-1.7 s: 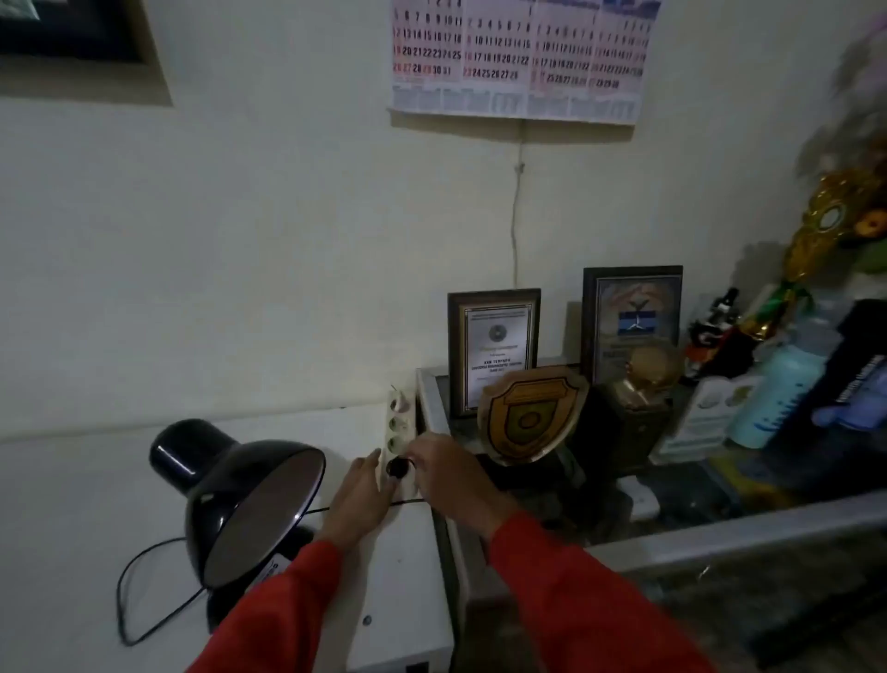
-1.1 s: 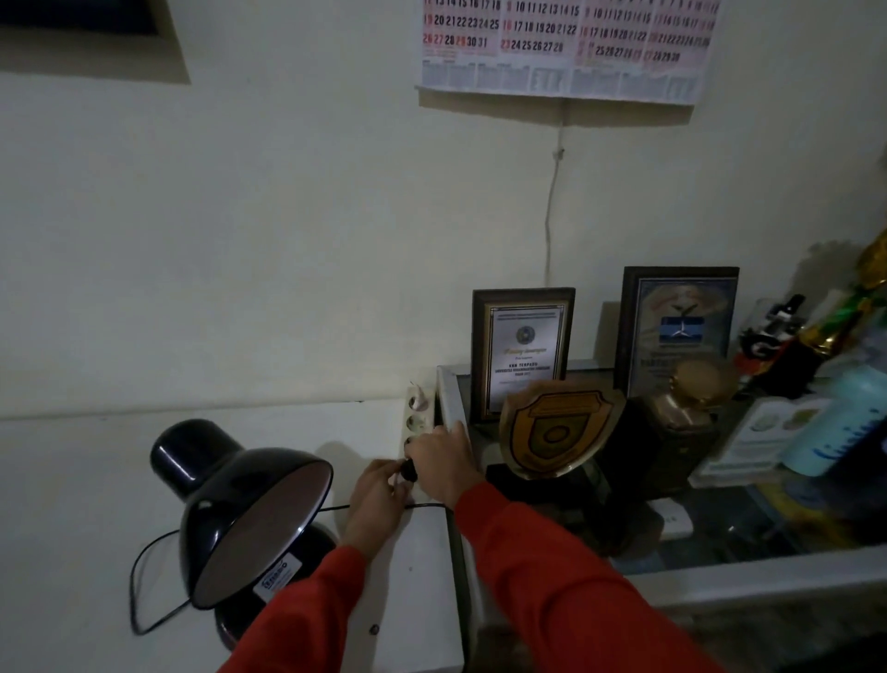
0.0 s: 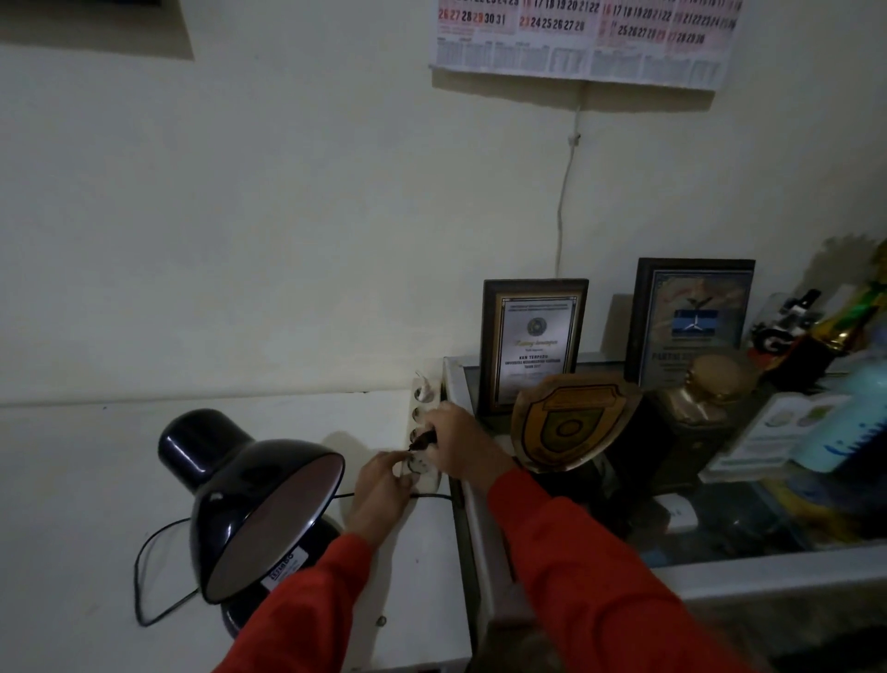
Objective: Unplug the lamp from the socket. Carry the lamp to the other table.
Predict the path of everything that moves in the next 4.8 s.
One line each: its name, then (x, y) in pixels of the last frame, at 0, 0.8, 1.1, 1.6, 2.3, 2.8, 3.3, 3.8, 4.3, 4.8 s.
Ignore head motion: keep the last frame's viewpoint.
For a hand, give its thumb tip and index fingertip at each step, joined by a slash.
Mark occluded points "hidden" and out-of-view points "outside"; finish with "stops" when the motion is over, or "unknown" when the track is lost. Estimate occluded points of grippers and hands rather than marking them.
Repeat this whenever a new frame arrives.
black desk lamp: (252, 502) (252, 502) (267, 498) (166, 510) (220, 498) (147, 635) hidden hidden hidden hidden
black two-pin lamp plug: (423, 441) (419, 446) (407, 452) (389, 495) (394, 528) outside hidden hidden hidden hidden
left hand: (411, 475)/(406, 455) (378, 523)/(397, 502) (283, 574)/(302, 575) (190, 493)/(200, 428) (251, 486)/(266, 440) (259, 580)/(267, 485) outside unknown
right hand: (436, 441)/(436, 437) (422, 470)/(419, 440) (405, 470)/(408, 445) (382, 516)/(380, 493) (377, 555)/(394, 519) outside unknown

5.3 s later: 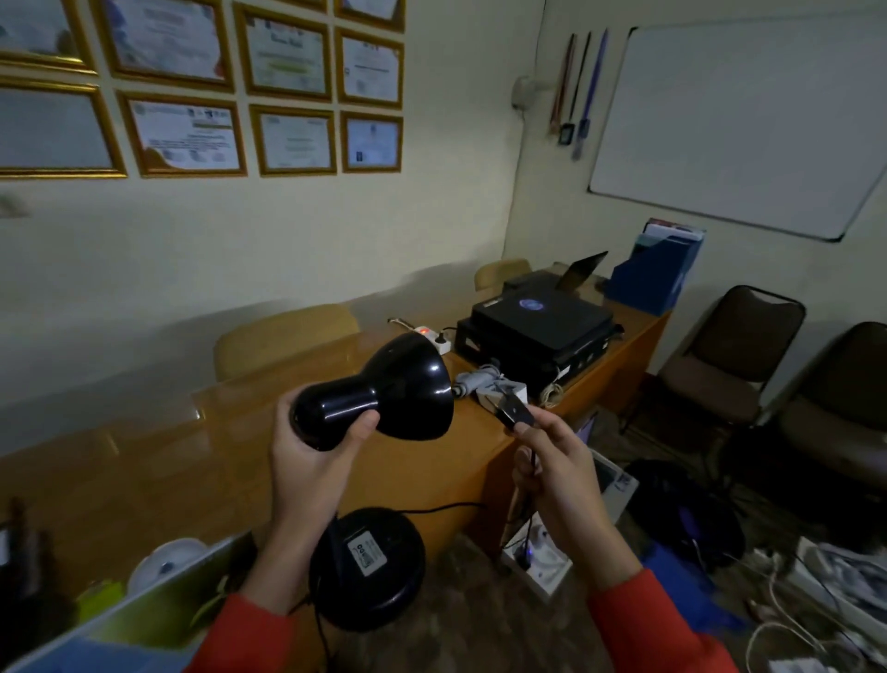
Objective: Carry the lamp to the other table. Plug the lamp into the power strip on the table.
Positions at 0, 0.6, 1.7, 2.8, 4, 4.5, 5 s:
black desk lamp: (385, 398) (445, 327) (445, 325) (436, 341) (437, 368) stops
black two-pin lamp plug: (513, 413) (526, 326) (493, 299) (480, 312) (451, 304) (440, 325) (434, 334)
left hand: (372, 423)/(335, 387) (443, 337)/(418, 320) (457, 330)/(436, 325) (456, 356)/(447, 341) unknown
right hand: (513, 425)/(513, 406) (528, 331)/(527, 322) (498, 301)/(493, 295) (486, 315)/(481, 310) (455, 302)/(451, 300) (441, 324)/(441, 323) (435, 330)/(437, 329)

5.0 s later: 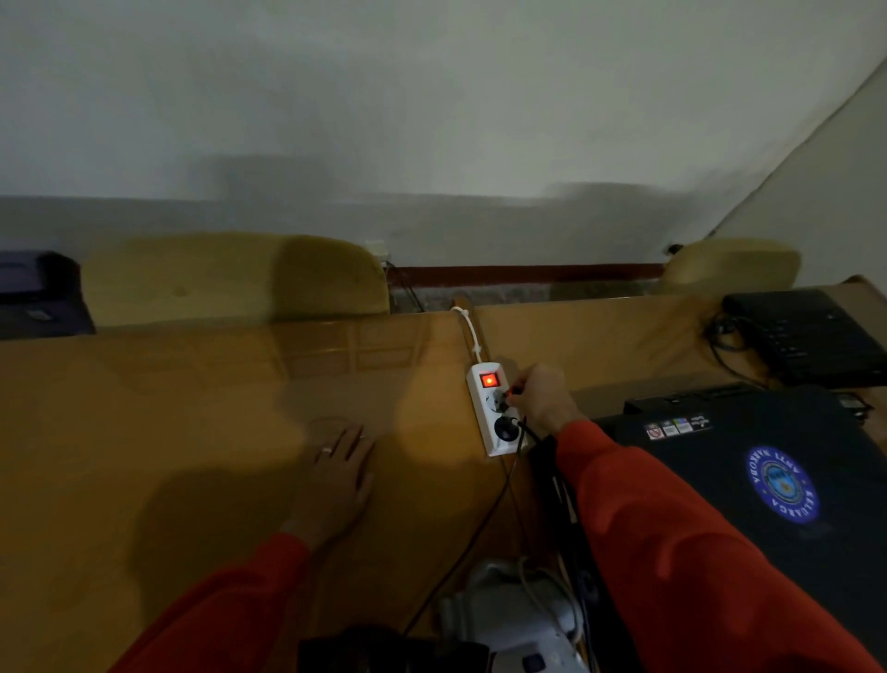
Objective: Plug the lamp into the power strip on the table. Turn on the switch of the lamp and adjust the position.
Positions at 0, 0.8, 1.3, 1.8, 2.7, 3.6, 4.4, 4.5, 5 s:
black desk lamp: (388, 655) (388, 655) (388, 655) (367, 635) outside outside outside outside outside
black two-pin lamp plug: (506, 398) (496, 401) (501, 406) (505, 429) stops
left hand: (368, 472)/(368, 438) (369, 475)/(371, 434) (339, 514)/(345, 487) outside/(314, 634) outside outside outside outside outside
right hand: (509, 397)/(516, 394) (494, 396)/(503, 388) (499, 409)/(504, 398) (494, 645)/(486, 630) outside outside outside outside outside

